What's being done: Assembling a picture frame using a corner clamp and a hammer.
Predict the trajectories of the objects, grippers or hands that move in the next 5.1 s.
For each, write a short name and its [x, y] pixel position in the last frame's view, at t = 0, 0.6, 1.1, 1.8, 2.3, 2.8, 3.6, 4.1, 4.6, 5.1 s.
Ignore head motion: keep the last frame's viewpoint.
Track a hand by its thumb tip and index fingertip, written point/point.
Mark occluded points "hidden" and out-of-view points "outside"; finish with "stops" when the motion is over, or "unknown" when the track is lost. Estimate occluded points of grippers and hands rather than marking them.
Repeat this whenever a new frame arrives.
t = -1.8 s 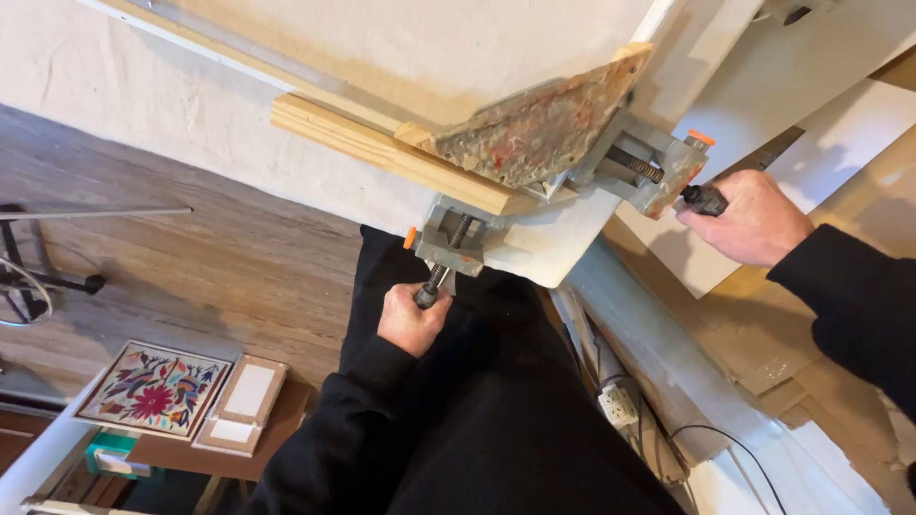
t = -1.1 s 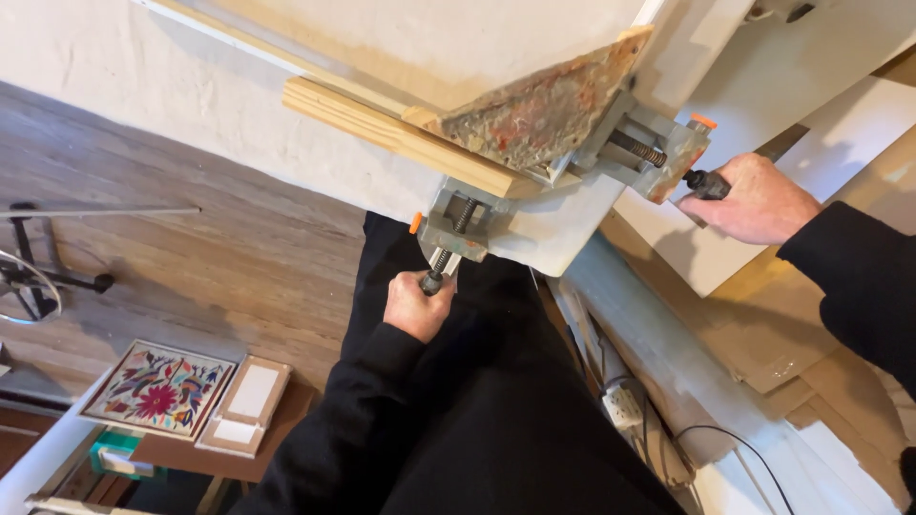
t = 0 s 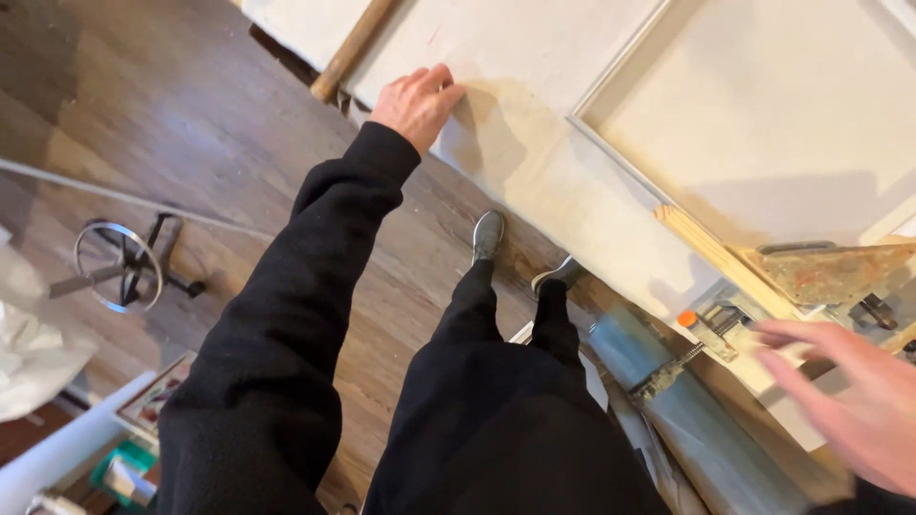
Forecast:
clamp screw with black handle: [658, 379] [658, 379] [658, 379] [658, 379] [658, 379] [698, 375] [713, 377] [713, 373] [707, 369] [736, 393]
small metal fastener: [452, 101] [512, 264] [570, 235] [618, 211] [713, 216] [852, 225] stops
white picture frame: [787, 114] [787, 114] [787, 114] [787, 114] [787, 114] [807, 109] outside stops
left hand: [444, 95]/[456, 85] [504, 261]/[530, 252] [537, 365]/[550, 361] [549, 211]/[559, 201] [707, 203]/[718, 194] [695, 240]/[695, 239] [768, 310]/[812, 314] [793, 289]/[844, 294] [793, 286]/[842, 294] [783, 286]/[830, 288]
right hand: [761, 357]/[766, 328] [523, 280]/[532, 244] [561, 386]/[566, 364] [682, 432]/[676, 423] [766, 369]/[774, 361] [693, 376]/[691, 363] [675, 365]/[652, 379] [651, 348]/[651, 372] [639, 343]/[632, 358] [684, 383]/[641, 374]

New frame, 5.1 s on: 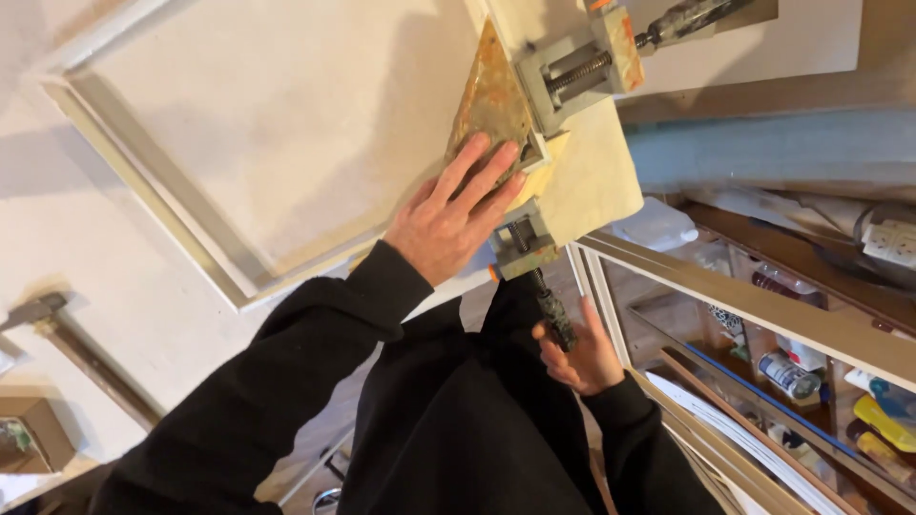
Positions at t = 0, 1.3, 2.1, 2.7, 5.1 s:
clamp screw with black handle: [697, 16] [735, 62] [704, 50] [752, 38] [630, 33]
white picture frame: [293, 117] [293, 117] [293, 117] [293, 117] [363, 144]
left hand: [492, 203]/[517, 168] [505, 219]/[537, 188] [500, 225]/[535, 189] [511, 211]/[533, 183] [423, 214]/[431, 201]
right hand: [583, 301]/[540, 332] [757, 101]/[779, 88] [724, 81]/[756, 46] [811, 2]/[791, 39] unknown

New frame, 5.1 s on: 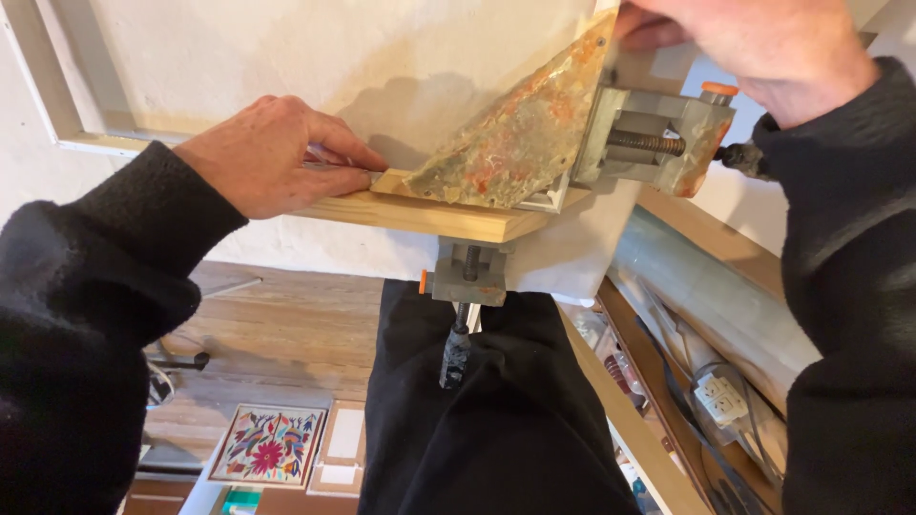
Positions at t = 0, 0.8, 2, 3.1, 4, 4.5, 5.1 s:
white picture frame: [315, 64] [315, 67] [305, 70] [284, 60] [288, 52] [291, 53] [297, 54]

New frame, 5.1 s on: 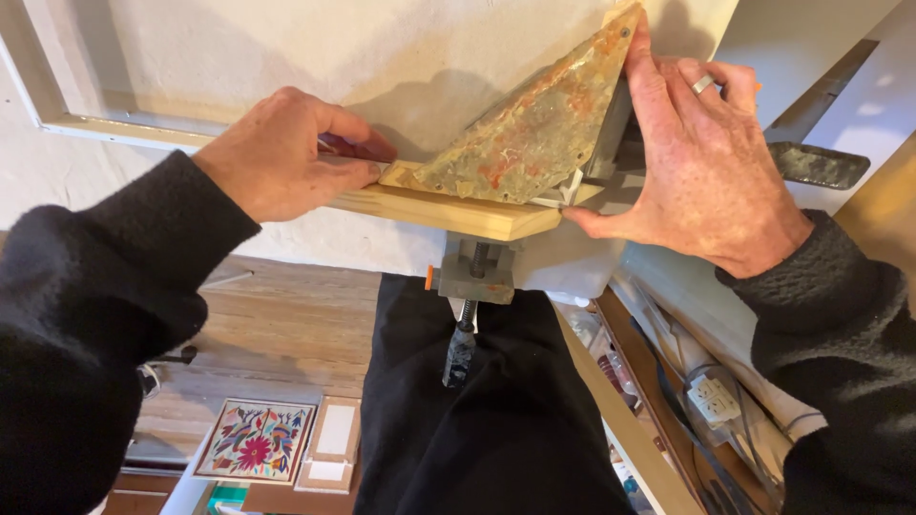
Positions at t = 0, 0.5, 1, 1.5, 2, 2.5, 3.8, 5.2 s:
clamp screw with black handle: [813, 164] [813, 164] [813, 164] [813, 164] [813, 164] [813, 164] [798, 177] [793, 175]
white picture frame: [315, 60] [309, 56] [318, 46] [313, 48] [312, 44] [321, 31] [317, 30] [315, 35]
right hand: [578, 222]/[641, 25] [579, 224]/[643, 26] [576, 226]/[648, 24] [579, 219]/[649, 20] [578, 226]/[648, 17] [577, 225]/[648, 36] [787, 198]/[803, 151] [804, 195]/[828, 172]

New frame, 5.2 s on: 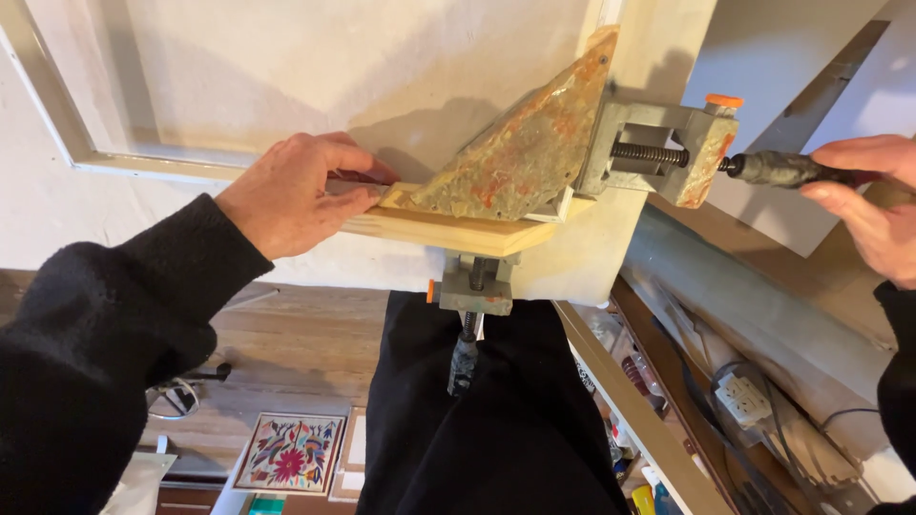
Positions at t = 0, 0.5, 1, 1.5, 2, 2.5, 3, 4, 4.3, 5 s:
clamp screw with black handle: [789, 170] [791, 180] [896, 126] stops
white picture frame: [315, 72] [321, 65] [319, 39] [310, 1] outside outside outside outside outside outside
pine wood strip: [429, 230] [429, 230] [429, 230] [440, 212] [436, 215] [434, 213] [426, 207] [430, 203] [431, 197] [435, 193]
left hand: [373, 198]/[384, 185] [373, 195]/[387, 182] [368, 191]/[382, 178] [368, 180]/[382, 162] [367, 178]/[383, 161] [367, 179]/[385, 164] [370, 175]/[385, 162] [375, 170]/[392, 159] [374, 169]/[392, 158] [379, 164]/[396, 146]
right hand: [809, 189]/[831, 165] [831, 157]/[792, 173] [731, 287]/[730, 257] [497, 239]/[555, 243] [497, 226]/[575, 213] [499, 225]/[580, 201] [503, 218]/[579, 193] [514, 210]/[592, 185] [516, 204]/[597, 179] [521, 195]/[597, 169]

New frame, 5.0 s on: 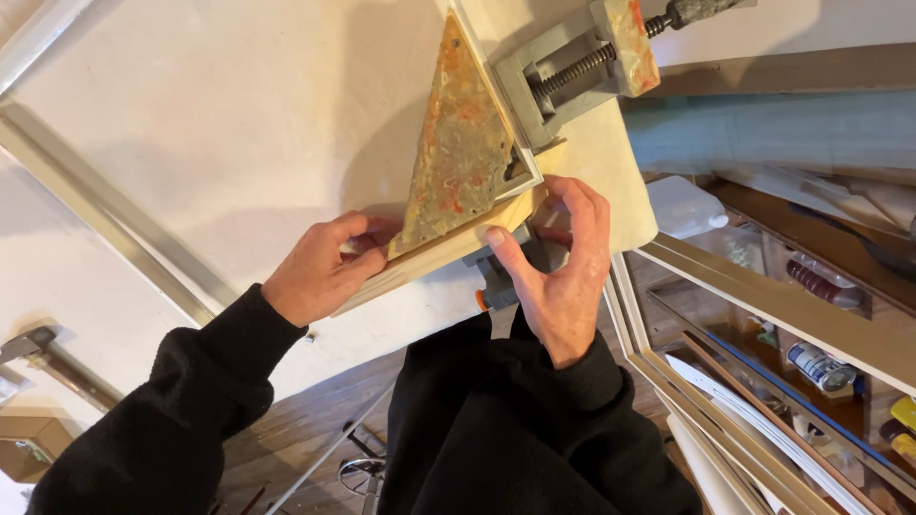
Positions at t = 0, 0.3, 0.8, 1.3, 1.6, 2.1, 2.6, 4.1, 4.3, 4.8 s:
left hand: [383, 251]/[396, 228] [393, 270]/[380, 230] [352, 263]/[364, 243] [353, 263]/[365, 242] stops
right hand: [487, 232]/[549, 178] [487, 233]/[546, 180] [492, 230]/[551, 177] [490, 230]/[551, 176] [493, 227]/[553, 170] [509, 229]/[557, 172] [561, 358]/[580, 320] [578, 333]/[530, 347] [561, 352]/[548, 328] [560, 349]/[547, 326]

